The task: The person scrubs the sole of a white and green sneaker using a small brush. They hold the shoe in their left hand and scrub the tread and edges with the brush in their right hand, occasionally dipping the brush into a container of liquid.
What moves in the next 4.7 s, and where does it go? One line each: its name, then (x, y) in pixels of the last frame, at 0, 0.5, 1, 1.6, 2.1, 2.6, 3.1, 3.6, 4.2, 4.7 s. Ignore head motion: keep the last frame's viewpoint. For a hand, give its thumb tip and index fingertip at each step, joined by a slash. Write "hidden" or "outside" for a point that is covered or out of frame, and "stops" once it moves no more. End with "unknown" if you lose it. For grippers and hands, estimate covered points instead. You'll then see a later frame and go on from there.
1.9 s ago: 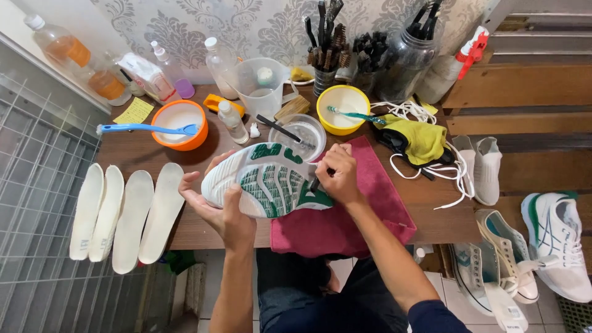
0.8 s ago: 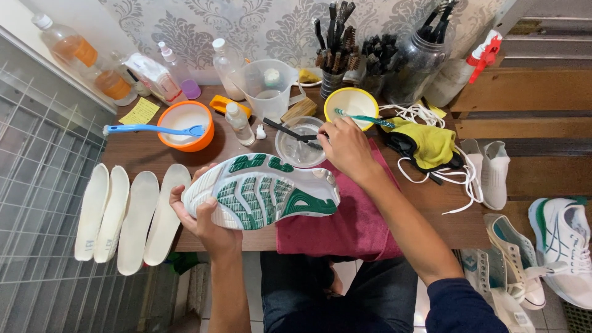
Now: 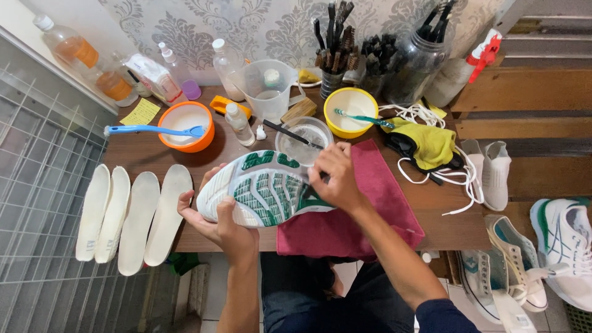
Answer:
white and green sneaker: (266, 189) (270, 189) (268, 191) (268, 194) (267, 195) (266, 195) (260, 199) (262, 196) (266, 188) (266, 186)
small black scrubbing brush: (322, 174) (323, 169) (318, 190) (318, 193) (323, 178) (320, 178) (316, 191) (333, 173) (332, 174) (327, 178)
left hand: (231, 197)/(190, 193) (240, 194)/(194, 190) (241, 196)/(195, 191) (237, 201)/(192, 196) (232, 205)/(191, 201) (231, 204)/(191, 201) (227, 213)/(185, 207) (223, 212)/(182, 211) (228, 198)/(189, 195) (234, 195)/(194, 193)
right hand: (307, 168)/(320, 178) (313, 155)/(325, 169) (304, 180)/(317, 191) (304, 183)/(318, 194) (313, 164)/(324, 177) (310, 166)/(321, 178) (301, 182)/(317, 194) (320, 161)/(333, 175) (320, 160)/(333, 176) (314, 166)/(328, 180)

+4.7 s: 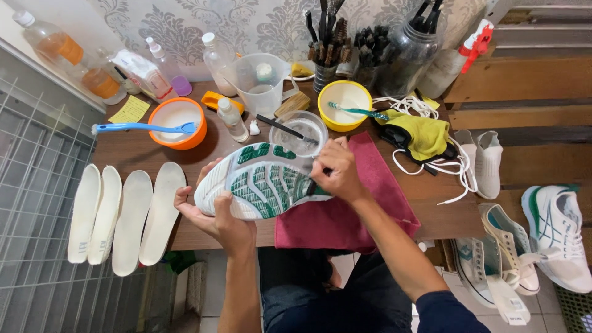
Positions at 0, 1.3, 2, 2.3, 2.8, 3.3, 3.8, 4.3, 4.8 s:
white and green sneaker: (264, 180) (268, 178) (269, 182) (268, 183) (269, 185) (271, 186) (273, 192) (272, 193) (266, 192)
small black scrubbing brush: (325, 171) (339, 171) (349, 178) (352, 183) (354, 181) (335, 181) (340, 177) (349, 181) (353, 184)
left hand: (231, 191)/(190, 190) (233, 188)/(191, 187) (237, 190)/(193, 189) (229, 193)/(189, 190) (232, 195)/(189, 192) (238, 198)/(193, 192) (240, 207)/(196, 204) (238, 210)/(195, 205) (220, 207)/(183, 202)
right hand: (311, 160)/(325, 174) (330, 158)/(340, 173) (338, 167)/(347, 184) (341, 173)/(350, 189) (344, 172)/(351, 187) (323, 170)/(330, 187) (329, 167)/(337, 184) (339, 172)/(347, 188) (342, 173)/(352, 190)

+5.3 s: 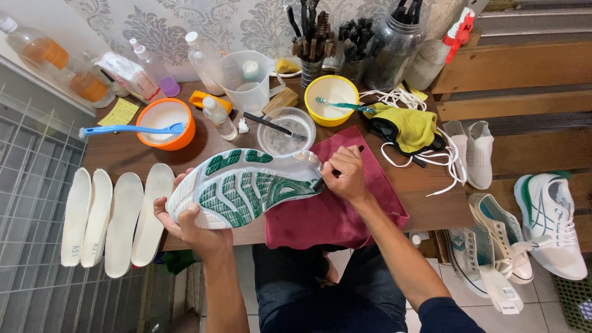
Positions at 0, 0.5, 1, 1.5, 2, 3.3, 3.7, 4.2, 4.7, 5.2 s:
small black scrubbing brush: (337, 170) (329, 168) (337, 170) (337, 169) (331, 169) (316, 178) (322, 178) (323, 172) (330, 173) (337, 174)
left hand: (194, 204)/(161, 200) (198, 201)/(163, 195) (196, 199)/(161, 193) (197, 195)/(164, 190) (196, 195)/(164, 189) (217, 188)/(173, 184) (219, 190)/(174, 186) (210, 200)/(169, 195) (199, 202)/(163, 196) (200, 201)/(166, 194)
right hand: (323, 160)/(333, 176) (318, 159)/(329, 174) (326, 160)/(336, 176) (325, 159)/(334, 174) (317, 158)/(329, 173) (302, 168)/(313, 184) (310, 167)/(318, 182) (311, 161)/(318, 178) (320, 163)/(326, 179) (327, 165)/(335, 180)

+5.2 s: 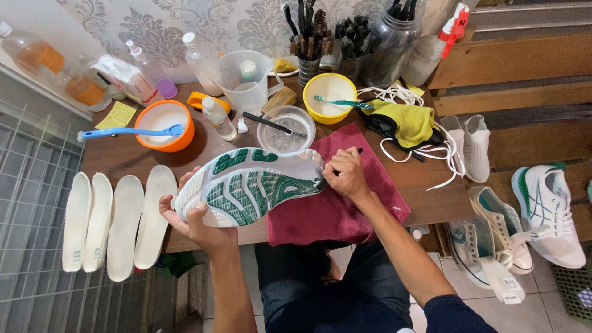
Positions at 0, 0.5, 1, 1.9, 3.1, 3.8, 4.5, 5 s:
white and green sneaker: (250, 186) (246, 185) (288, 215) (279, 191) (298, 219) (340, 202) (344, 203) (348, 202)
small black scrubbing brush: (337, 170) (346, 171) (338, 177) hidden (299, 126) (352, 210) (369, 199) (376, 193)
left hand: (202, 201)/(167, 196) (194, 204)/(161, 199) (294, 262)/(255, 263) (289, 236)/(222, 174) (292, 271)/(236, 220) (353, 243)/(299, 219) (358, 238)/(311, 216) (357, 237)/(315, 218)
right hand: (326, 162)/(335, 176) (334, 163)/(340, 177) (324, 158)/(326, 167) (300, 227)/(311, 170) (301, 128)/(300, 120) (339, 199)/(354, 217) (359, 185)/(367, 206) (366, 185)/(371, 204)

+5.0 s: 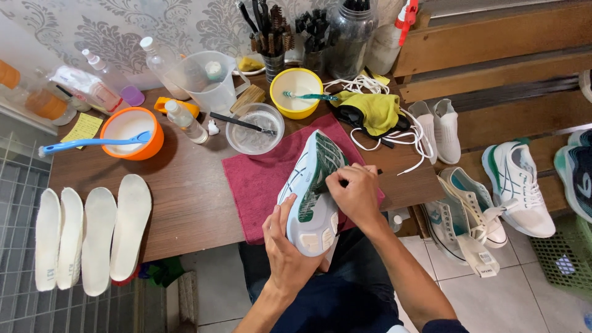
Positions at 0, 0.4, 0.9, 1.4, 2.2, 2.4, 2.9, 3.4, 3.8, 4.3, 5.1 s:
white and green sneaker: (314, 192) (312, 191) (311, 191) (308, 190) (306, 183) (302, 180) (301, 175) (301, 180) (300, 180) (291, 183) (291, 186)
small black scrubbing brush: (344, 182) (347, 183) (332, 188) (323, 198) (322, 175) (318, 165) (316, 179) (315, 177) (313, 179) (318, 165) (315, 173)
left hand: (327, 227)/(280, 211) (328, 230)/(273, 206) (331, 228)/(275, 206) (326, 227)/(268, 202) (322, 223)/(266, 193) (319, 220)/(264, 187) (319, 213)/(261, 175) (323, 220)/(261, 182) (318, 223)/(258, 181) (306, 225)/(237, 182) (308, 229)/(237, 193)
right hand: (334, 175)/(340, 193) (337, 174)/(342, 191) (322, 176)/(333, 194) (310, 187)/(323, 201) (314, 162)/(324, 179) (308, 152)/(319, 168) (305, 164)/(318, 177) (304, 161)/(318, 176) (302, 166)/(314, 180) (310, 155)/(317, 169) (304, 166)/(311, 181)

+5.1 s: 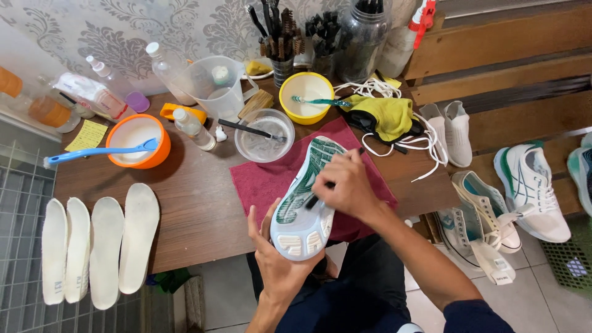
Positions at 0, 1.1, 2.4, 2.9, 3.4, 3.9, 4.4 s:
white and green sneaker: (308, 199) (302, 199) (305, 206) (302, 201) (295, 203) (296, 203) (313, 197)
small black scrubbing brush: (330, 183) (357, 165) (362, 161) (340, 139) (286, 136) (298, 134) (345, 197)
left hand: (325, 243)/(253, 207) (306, 248)/(240, 213) (315, 256)/(249, 221) (309, 250)/(247, 217) (309, 251)/(241, 219) (309, 247)/(236, 216) (332, 241)/(261, 220)
right hand: (319, 176)/(326, 191) (345, 159)/(349, 171) (350, 157)/(355, 171) (330, 130)/(343, 144) (279, 139)/(279, 138) (293, 125)/(308, 138) (333, 191)/(344, 206)

